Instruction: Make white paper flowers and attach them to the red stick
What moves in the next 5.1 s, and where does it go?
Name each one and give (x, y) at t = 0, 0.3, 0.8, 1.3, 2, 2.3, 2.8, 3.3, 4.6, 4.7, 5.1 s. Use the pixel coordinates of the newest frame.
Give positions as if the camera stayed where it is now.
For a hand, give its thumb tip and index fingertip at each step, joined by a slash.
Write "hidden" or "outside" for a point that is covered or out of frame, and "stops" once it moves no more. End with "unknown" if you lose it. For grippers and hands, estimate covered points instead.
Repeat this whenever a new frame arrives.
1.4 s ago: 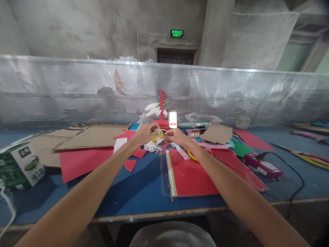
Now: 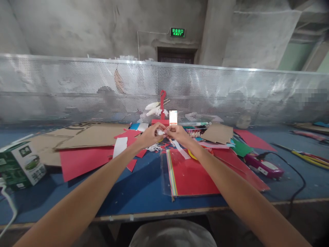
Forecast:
white paper flower: (160, 132) (160, 131) (161, 128) (162, 129) (162, 130) (162, 131) (159, 129) (160, 128) (159, 140) stops
left hand: (166, 135)/(166, 131) (165, 132)/(164, 131) (163, 132)/(163, 126) (164, 133)/(163, 128) (163, 132)/(165, 129) (164, 129)/(165, 129) (163, 130)/(163, 130) (164, 130)/(161, 131) (150, 142)/(153, 141) (151, 139)/(153, 139) (159, 133)/(162, 134)
right hand: (164, 132)/(165, 133) (164, 130)/(165, 131) (165, 130)/(165, 130) (165, 128)/(166, 130) (165, 127)/(166, 130) (166, 128)/(167, 130) (163, 130)/(164, 130) (163, 129)/(163, 130) (163, 139)/(164, 139) stops

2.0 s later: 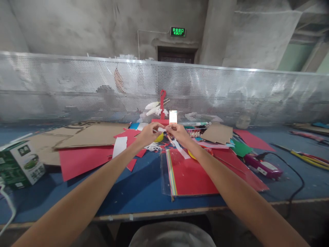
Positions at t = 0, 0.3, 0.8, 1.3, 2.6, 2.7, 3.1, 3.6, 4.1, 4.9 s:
white paper flower: (161, 130) (162, 130) (159, 129) (159, 128) (159, 140) (158, 141) (159, 139) (160, 137) (160, 134) (159, 129)
left hand: (163, 132)/(165, 129) (163, 129)/(164, 129) (163, 130)/(162, 130) (164, 130)/(161, 131) (150, 142)/(152, 141) (151, 139)/(153, 139) (159, 133)/(162, 134) (158, 134)/(162, 135) (165, 138)/(167, 131) (163, 131)/(163, 132)
right hand: (165, 127)/(166, 130) (165, 128)/(166, 129) (163, 130)/(163, 130) (163, 129)/(163, 130) (162, 139)/(163, 139) (162, 140)/(163, 140) (162, 138)/(162, 138) (163, 136)/(163, 137) (163, 134)/(165, 134) (164, 132)/(165, 130)

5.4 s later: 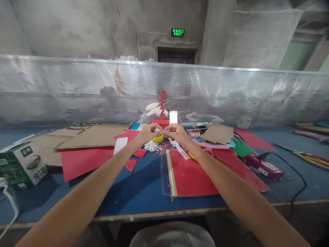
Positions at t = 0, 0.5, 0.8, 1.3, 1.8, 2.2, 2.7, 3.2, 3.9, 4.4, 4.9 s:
white paper flower: (159, 130) (160, 132) (161, 133) (160, 136) (159, 139) (160, 139) (161, 132) (160, 129) (162, 132) (161, 136) (161, 138)
left hand: (165, 133)/(163, 132) (150, 141)/(150, 139) (149, 142)/(152, 142) (150, 140)/(151, 141) (156, 130)/(159, 131) (159, 134)/(161, 136) (168, 137)/(167, 130) (162, 130)/(163, 131) (153, 146)/(155, 145) (151, 136)/(154, 135) (160, 132)/(162, 133)

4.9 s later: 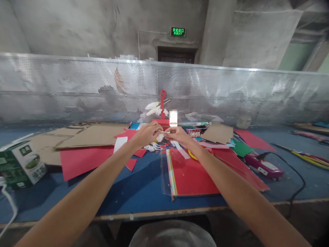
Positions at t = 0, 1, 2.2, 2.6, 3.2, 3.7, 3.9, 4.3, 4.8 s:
white paper flower: (160, 137) (160, 129) (160, 130) (161, 131) (160, 132) (160, 133) (160, 133) (160, 137) (160, 138)
left hand: (160, 131)/(162, 132) (165, 131)/(165, 129) (162, 128)/(162, 132) (150, 137)/(149, 138) unknown

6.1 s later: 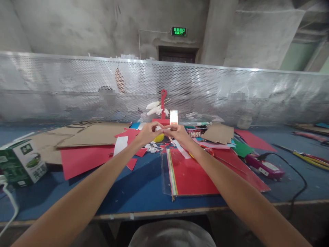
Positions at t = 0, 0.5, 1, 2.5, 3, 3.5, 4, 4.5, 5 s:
white paper flower: (159, 128) (162, 129) (162, 131) (162, 140) (160, 138) (160, 136) (159, 133) (161, 133) (161, 134)
left hand: (164, 129)/(163, 130) (152, 139)/(151, 139) (153, 141)/(153, 140) (158, 138)/(163, 139) (165, 143)/(166, 129) (166, 136)/(167, 132) (163, 132)/(164, 133) (158, 137)/(161, 132) (145, 143)/(148, 143)
right hand: (164, 131)/(164, 129) (167, 130)/(166, 129) (166, 133)/(166, 131) (165, 136)/(164, 137) (165, 134)/(165, 135) stops

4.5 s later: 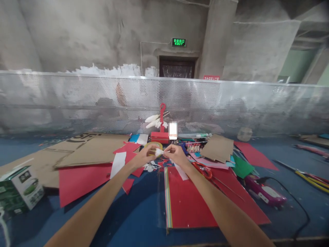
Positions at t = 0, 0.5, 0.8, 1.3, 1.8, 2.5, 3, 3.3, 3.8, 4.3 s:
white paper flower: (159, 152) (159, 153) (158, 154) (158, 156) (157, 159) (157, 159) (162, 152) (161, 153) stops
left hand: (156, 156)/(159, 150) (143, 161)/(147, 160) (144, 159)/(148, 160) (148, 152)/(148, 153) (156, 154)/(159, 154) (155, 157)/(159, 156) (151, 157)/(155, 155) (153, 164)/(157, 161) (153, 162)/(157, 157) (152, 163)/(155, 162)

